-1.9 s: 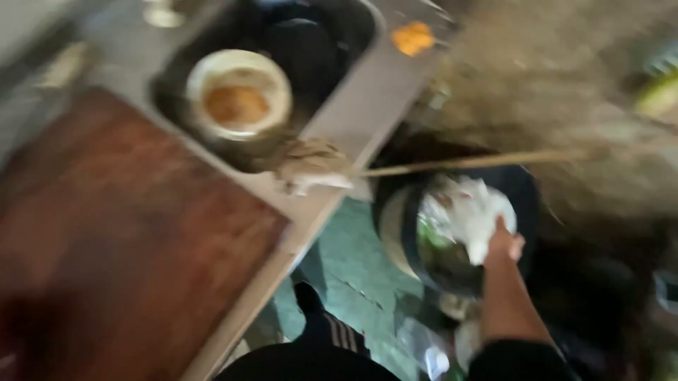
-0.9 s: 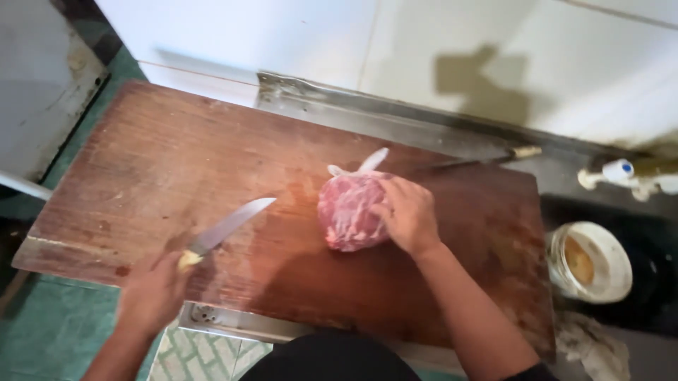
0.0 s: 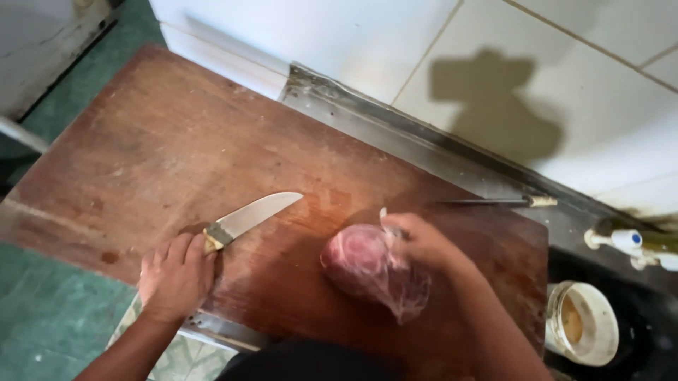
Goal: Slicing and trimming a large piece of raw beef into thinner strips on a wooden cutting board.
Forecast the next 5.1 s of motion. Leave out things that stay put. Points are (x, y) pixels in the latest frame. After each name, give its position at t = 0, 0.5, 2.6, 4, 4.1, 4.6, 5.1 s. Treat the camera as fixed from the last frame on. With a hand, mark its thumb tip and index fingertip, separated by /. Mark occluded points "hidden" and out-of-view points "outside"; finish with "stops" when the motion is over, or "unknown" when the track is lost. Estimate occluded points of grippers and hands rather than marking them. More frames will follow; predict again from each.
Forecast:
knife with cream handle: (235, 224) (237, 223) hidden (274, 234) stops
large piece of raw beef: (371, 267) (390, 255) (452, 266) stops
clear plastic bag: (379, 267) (393, 255) hidden (467, 259) (484, 263) (514, 258) (420, 250)
knotted plastic bag top: (390, 228) (416, 237) outside hidden hidden hidden hidden
right hand: (396, 244)/(385, 226) (422, 259)/(427, 251) outside outside outside outside outside

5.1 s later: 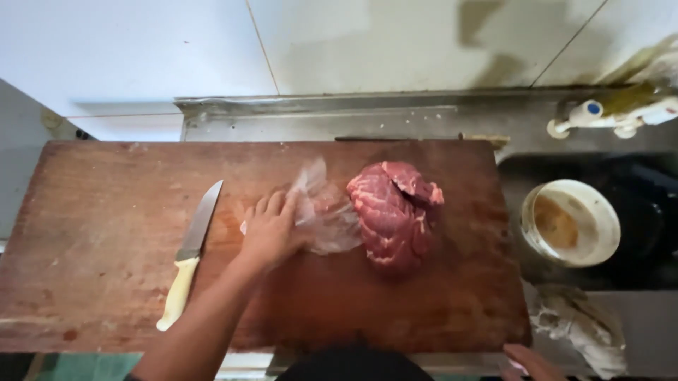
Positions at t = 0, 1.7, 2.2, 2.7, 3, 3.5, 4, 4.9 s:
knife with cream handle: (191, 252) (196, 265) (197, 299) (214, 361) (125, 364) (202, 271) (264, 268) (290, 290)
honing steel rod: (424, 139) hidden (339, 335) (326, 286) (304, 347) (330, 287) (362, 258) (344, 266)
clear plastic bag: (320, 212) (302, 128) stops
left hand: (285, 214)/(271, 186) (216, 292)/(217, 279) (229, 340)/(225, 321) (194, 373)/(190, 353) (177, 363)/(171, 341) (239, 313)/(232, 310) (295, 288)/(281, 278) (302, 288)/(288, 280)
right hand: (506, 358)/(501, 332) (507, 291)/(520, 302) (388, 361)/(399, 363) (393, 345)/(401, 350) (381, 352)/(386, 355) (409, 317)/(417, 318) (441, 275)/(448, 269) (415, 257)/(428, 255)

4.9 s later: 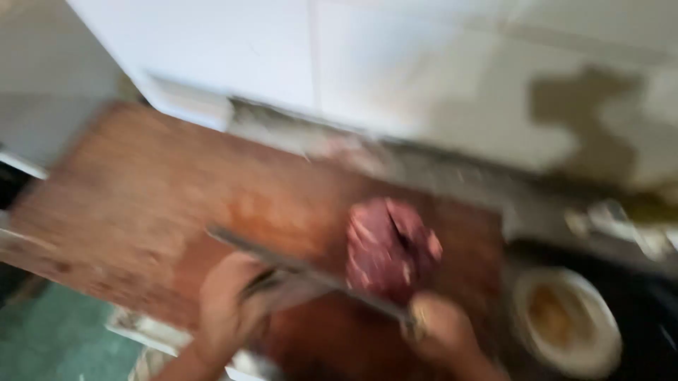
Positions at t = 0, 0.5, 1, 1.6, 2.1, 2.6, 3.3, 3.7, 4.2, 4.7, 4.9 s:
knife with cream handle: (284, 284) (255, 325) (280, 275) (383, 255) (274, 292) (264, 303) (251, 302) (240, 306) (229, 308) stops
honing steel rod: (339, 284) (467, 183) (458, 185) stops
large piece of raw beef: (390, 249) (390, 249) (395, 240) (426, 250) (426, 254) (435, 251) (422, 254) stops
long slice of raw beef: hidden hidden hidden hidden hidden hidden (419, 286) (413, 287) (419, 277) (431, 275) (467, 279)
left hand: (295, 287)/(286, 274) (243, 349)/(231, 362) (276, 319)/(270, 293) (379, 295)/(372, 268) (267, 336)/(269, 307) (246, 357)/(253, 323) (231, 352)/(239, 318) (220, 356)/(228, 321) (212, 359)/(217, 324) stops
right hand: (409, 305)/(422, 309) (490, 212)/(506, 210) (426, 206)/(425, 188) (442, 234)/(464, 210) (391, 273)/(427, 228) (441, 268)/(469, 252) (419, 317)/(435, 308) (419, 320)/(418, 311) (438, 282)/(445, 278) (455, 258)/(464, 248) (496, 270)/(504, 258)

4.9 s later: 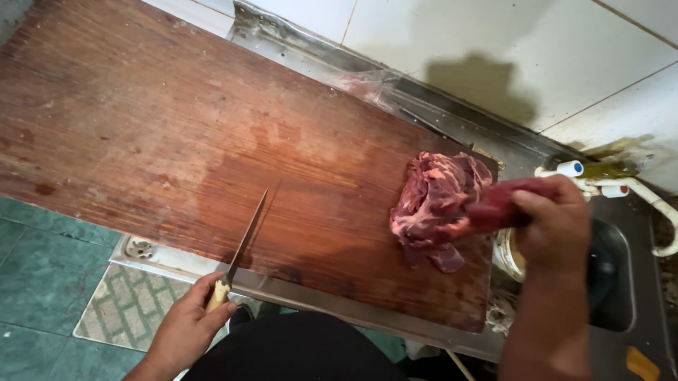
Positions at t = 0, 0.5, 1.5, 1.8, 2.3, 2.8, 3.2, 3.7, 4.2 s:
knife with cream handle: (237, 258) (238, 257) (200, 270) (190, 273) (182, 286) (201, 287) (205, 255) (222, 239) (276, 190)
long slice of raw beef: (496, 208) (522, 215) (337, 141) (319, 167) (321, 175) (319, 178) stops
left hand: (229, 309)/(222, 276) (231, 309)/(227, 276) (192, 322)/(189, 289) (182, 327)/(178, 294) (180, 342)/(169, 311) (197, 343)/(184, 310) (196, 312)/(189, 275) (207, 290)/(205, 255) (257, 228)/(263, 193)
right hand: (523, 198)/(533, 188) (561, 204)/(573, 191) (343, 178)/(343, 168) (297, 248)/(286, 248) (345, 140)/(333, 124) (345, 129)/(347, 125) (343, 137)/(340, 134) (341, 134)/(336, 133) (350, 133)/(350, 132)

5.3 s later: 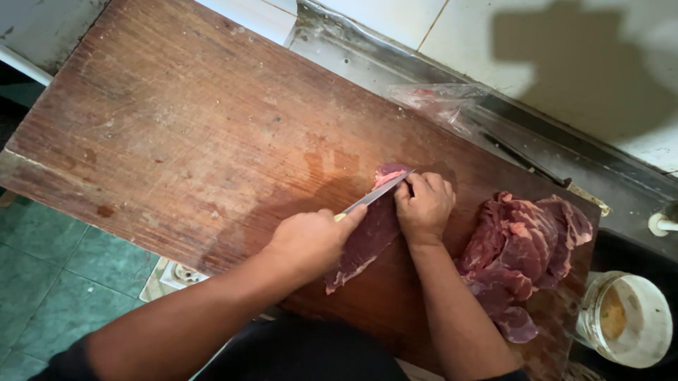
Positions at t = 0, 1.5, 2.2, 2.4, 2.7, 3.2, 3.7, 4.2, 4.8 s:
knife with cream handle: (355, 207) (357, 199) (368, 194) (363, 194) (354, 197) (372, 187) (386, 177) (387, 185) (358, 157)
thin strip of beef fat: hidden hidden hidden hidden hidden hidden hidden (407, 166) (386, 139)
left hand: (334, 235)/(357, 209) (324, 237)/(348, 207) (331, 225)/(358, 201) (324, 226)/(352, 201) (316, 228)/(346, 203) (342, 224)/(364, 193) (352, 212)/(374, 184) (361, 207)/(355, 191) (340, 187)/(328, 181)
right hand: (402, 184)/(406, 179) (417, 164)/(419, 153) (402, 190)/(411, 183) (413, 174)/(415, 168) (403, 170)/(402, 165) (417, 179)/(421, 168) (412, 187)/(417, 176) stops

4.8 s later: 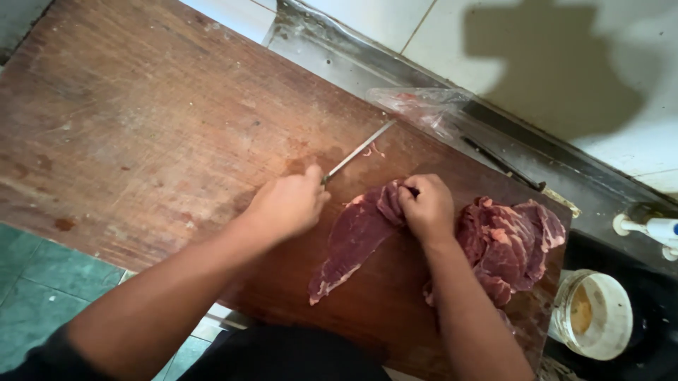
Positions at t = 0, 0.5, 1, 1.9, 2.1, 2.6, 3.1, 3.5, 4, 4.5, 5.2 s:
knife with cream handle: (341, 166) (314, 192) (338, 222) (347, 210) (346, 208) (311, 191) (232, 208) (255, 215) (256, 219) (240, 212) (246, 216)
long slice of raw beef: (357, 235) (353, 241) (344, 248) (355, 235) (355, 231) (348, 227) (351, 247) (461, 205) (394, 243) (378, 244) (374, 238)
thin strip of beef fat: (371, 149) (335, 172) (312, 173) stops
small scrap of beef fat: hidden hidden (349, 199) (349, 199) (345, 197) (299, 172) stops
left hand: (322, 197)/(310, 190) (291, 227)/(284, 221) (311, 251)/(308, 244) (317, 226)/(314, 223) (320, 224)/(315, 222) (287, 227)/(274, 218) (234, 231)/(233, 227) (248, 244)/(256, 232) (252, 250)/(254, 240) (237, 244)/(239, 233) (249, 248)/(249, 223)
right hand: (401, 193)/(406, 185) (381, 200)/(385, 189) (360, 215)/(362, 202) (380, 211)/(392, 186) (382, 209)/(391, 191) (377, 204)/(388, 188) (373, 227)/(363, 201) (518, 258)/(536, 211) (371, 272)/(374, 276) (361, 320)/(369, 323) (394, 213)/(423, 181)

